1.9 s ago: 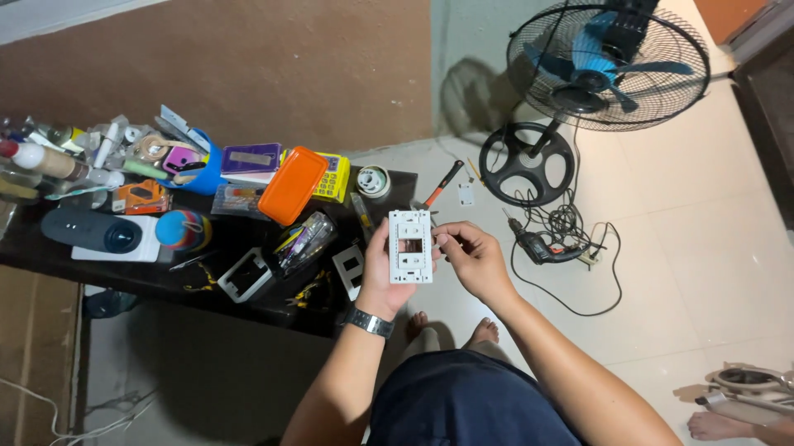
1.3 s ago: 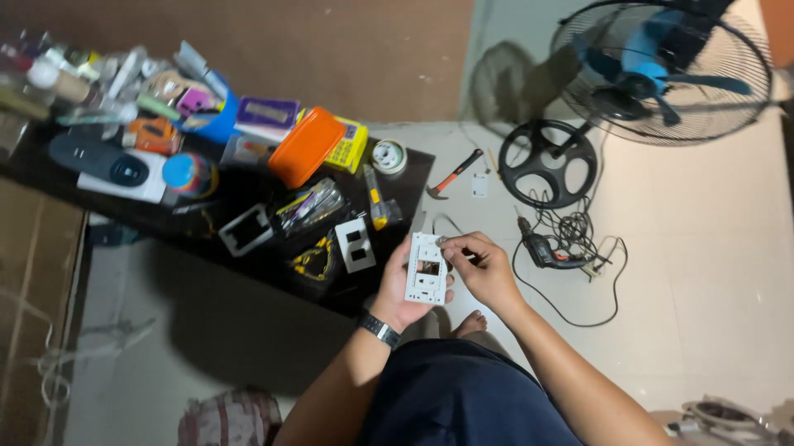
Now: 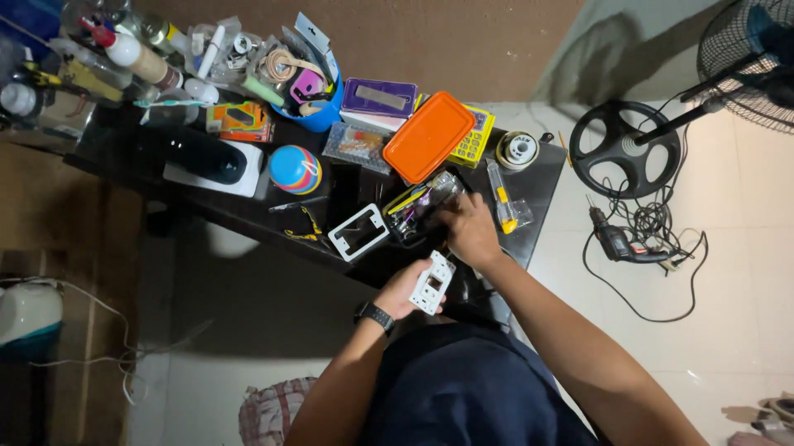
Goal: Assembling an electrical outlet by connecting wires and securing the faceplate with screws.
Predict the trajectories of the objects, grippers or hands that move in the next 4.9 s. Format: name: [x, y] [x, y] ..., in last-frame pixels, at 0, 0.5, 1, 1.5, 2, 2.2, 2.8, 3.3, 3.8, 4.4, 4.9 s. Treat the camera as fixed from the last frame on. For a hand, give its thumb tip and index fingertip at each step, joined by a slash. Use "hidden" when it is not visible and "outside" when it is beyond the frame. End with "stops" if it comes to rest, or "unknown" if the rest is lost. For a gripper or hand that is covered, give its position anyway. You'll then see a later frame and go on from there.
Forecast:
white electrical outlet: [433, 282] [432, 277] [439, 276] [470, 262] [460, 275] stops
bunch of pens and small tools: [422, 204] [422, 204] [422, 204] [422, 204] [456, 191] [456, 193] [447, 198] [452, 197] stops
left hand: [433, 257]/[443, 271] [439, 256]/[441, 272] [443, 256]/[445, 268] [471, 265]/[466, 255] [446, 217]/[444, 197] [435, 202]/[437, 195] [413, 207]/[412, 201] [444, 227]/[435, 191] [435, 199]/[434, 189] [433, 202]/[426, 195] [435, 200]/[426, 195]
right hand: [449, 225]/[441, 223] [449, 228]/[431, 205] [458, 228]/[445, 211] [488, 209]/[468, 203] [493, 217]/[471, 203] [494, 218]/[472, 203] [488, 217]/[470, 211] [489, 223]/[462, 201] [499, 226]/[475, 200] [504, 227]/[485, 210] [458, 244]/[451, 227]

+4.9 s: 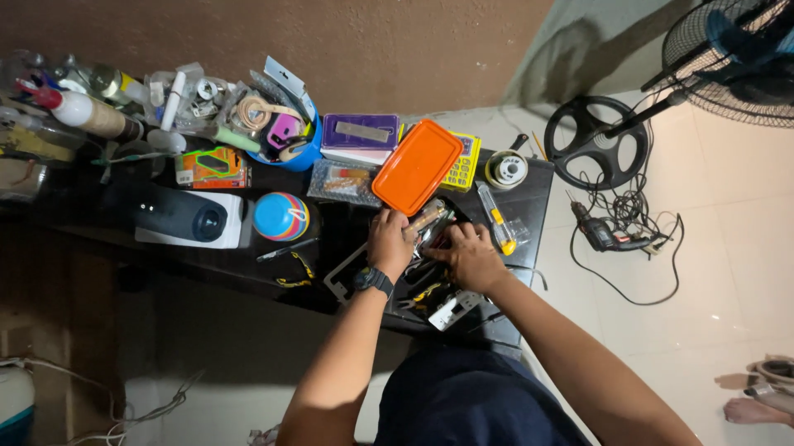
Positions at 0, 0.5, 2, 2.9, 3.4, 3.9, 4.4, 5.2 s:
white electrical outlet: [454, 308] [454, 308] [453, 298] [454, 292] [465, 298] [469, 300] [456, 302] [451, 322]
metal tweezers: hidden hidden [492, 290] [490, 304] [489, 315] [484, 308] [486, 314] [507, 341]
bunch of pens and small tools: [427, 223] [427, 223] [429, 239] stops
left hand: [413, 233]/[404, 229] [414, 233]/[404, 231] [447, 296]/[449, 280] [450, 296]/[457, 275] [458, 299]/[465, 278] [462, 298]/[472, 277] [453, 300]/[464, 280] [452, 312]/[460, 292]
right hand: [445, 271]/[434, 255] [450, 254]/[442, 252] [491, 302]/[481, 290] [498, 327]/[493, 311] [501, 329]/[498, 324] [494, 327]/[492, 316] [503, 325]/[493, 317] [516, 340]/[516, 347]

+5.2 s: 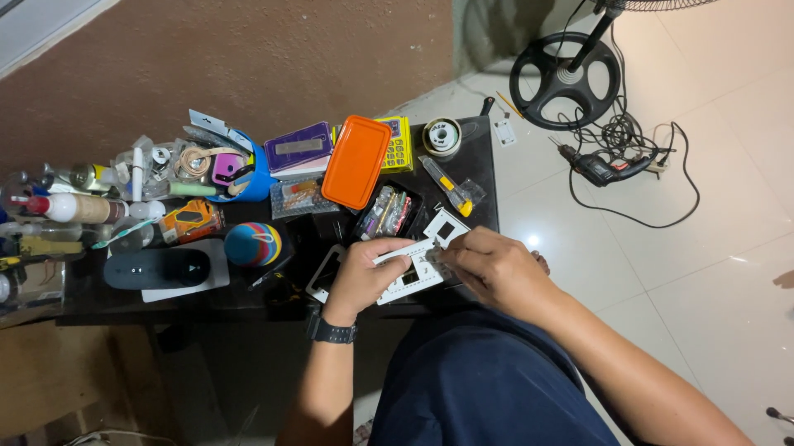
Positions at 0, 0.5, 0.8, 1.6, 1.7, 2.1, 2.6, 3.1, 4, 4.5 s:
white electrical outlet: [409, 271] [416, 271] [413, 265] [420, 244] [424, 241] [423, 225] stops
metal tweezers: [442, 264] [461, 253] [472, 247] [485, 234] [487, 231] [473, 259] [472, 268] [462, 263] [470, 260] [463, 262]
left hand: [409, 262]/[414, 244] [412, 265]/[419, 247] [398, 251]/[417, 239] [376, 227]/[412, 219] [388, 232]/[414, 217] [396, 243]/[402, 212] [408, 248]/[413, 217] stops
right hand: [448, 260]/[451, 266] [454, 260]/[452, 263] [468, 252]/[454, 243] [493, 229]/[480, 222] [474, 242]/[478, 224] [446, 265]/[461, 253] [445, 259]/[461, 262] [443, 256]/[451, 255] stops

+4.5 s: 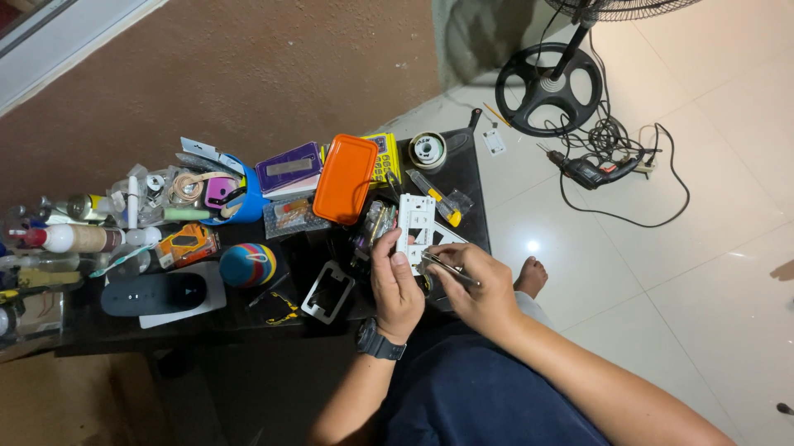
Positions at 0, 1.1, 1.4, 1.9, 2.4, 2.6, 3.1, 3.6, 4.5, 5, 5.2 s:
white electrical outlet: [416, 233] [418, 235] [422, 251] [416, 285] [418, 288] [419, 289] [411, 293] [408, 285] [410, 280] [409, 281] [404, 273]
metal tweezers: [453, 270] [465, 253] [463, 278] [447, 299] [444, 293] [443, 292] [435, 294] [430, 288] [438, 282] [433, 290] [433, 282]
left hand: [400, 255]/[401, 229] [392, 241]/[401, 221] [400, 225]/[420, 231] [408, 230]/[428, 257] [417, 227]/[430, 259] [420, 229]/[433, 262] [418, 238]/[425, 264] [415, 235]/[420, 255] [414, 229]/[421, 251] stops
right hand: [429, 261]/[443, 264] [438, 258]/[449, 249] [441, 275]/[447, 267] [429, 294]/[441, 295] [430, 294]/[441, 291] [428, 295]/[439, 292] [419, 298]/[434, 296] [414, 293]/[436, 290] [423, 284]/[435, 284] [422, 285]/[430, 291] [416, 282]/[423, 286]

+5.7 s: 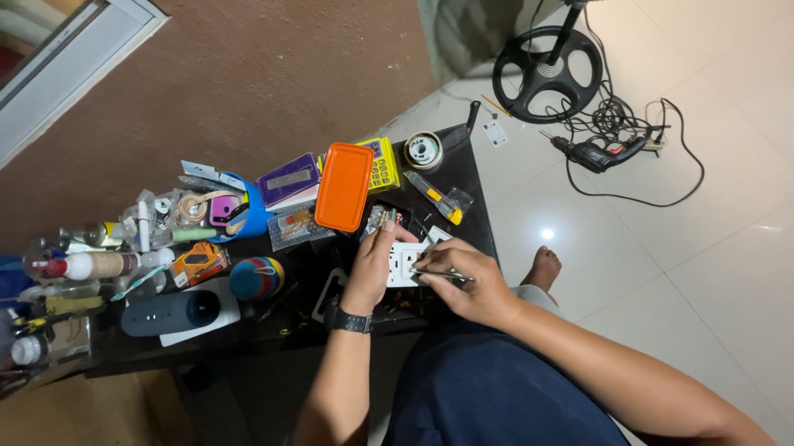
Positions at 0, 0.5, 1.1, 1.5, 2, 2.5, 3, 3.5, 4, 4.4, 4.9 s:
white electrical outlet: [416, 264] [422, 260] [425, 255] [429, 228] [430, 236] [426, 246] [422, 257] [426, 267] [427, 262] [429, 253] [436, 253]
metal tweezers: [445, 275] [450, 282] [492, 259] [499, 248] [488, 241] [486, 250] [475, 278] [475, 281] [473, 288] [469, 292] [456, 295]
left hand: [389, 225]/[417, 245] [382, 223]/[416, 237] [375, 223]/[412, 234] [389, 228]/[411, 208] [388, 223]/[411, 217] [386, 234]/[409, 222] [394, 238]/[423, 218] [396, 239]/[435, 229] [391, 245]/[427, 230] [390, 259]/[426, 234] [398, 260]/[435, 237]
right hand: [422, 272]/[431, 272] [424, 282]/[436, 276] [465, 254]/[475, 244] [474, 237]/[470, 219] [464, 235]/[457, 224] [455, 244]/[451, 237] [445, 279]/[445, 265] [452, 284]/[456, 270] [445, 290]/[452, 275] [439, 286]/[449, 282] [432, 282]/[441, 278]

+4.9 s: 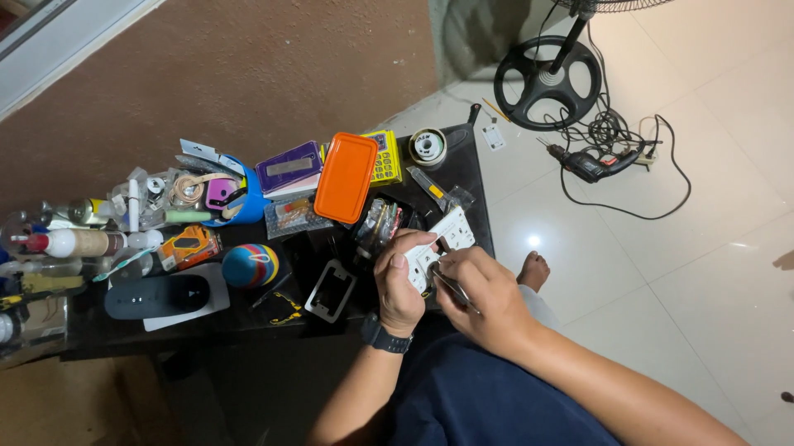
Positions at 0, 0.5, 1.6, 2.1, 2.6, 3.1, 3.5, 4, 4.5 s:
metal tweezers: [457, 291] [463, 286] [473, 292] [464, 289] [465, 288] [465, 287] [481, 262] stops
left hand: [400, 253]/[437, 233] [392, 245]/[424, 227] [389, 245]/[428, 233] [396, 246]/[435, 237] [410, 245]/[444, 234] [419, 245]/[454, 236] [398, 241]/[432, 227] [399, 246]/[431, 226] [394, 253]/[427, 231]
right hand: [433, 277]/[442, 273] [438, 272]/[447, 267] [446, 293]/[447, 290] [441, 283]/[445, 282] [434, 275]/[434, 286] [452, 283]/[452, 280] [458, 268]/[456, 266] [453, 259]/[451, 266] [452, 264]/[448, 270]

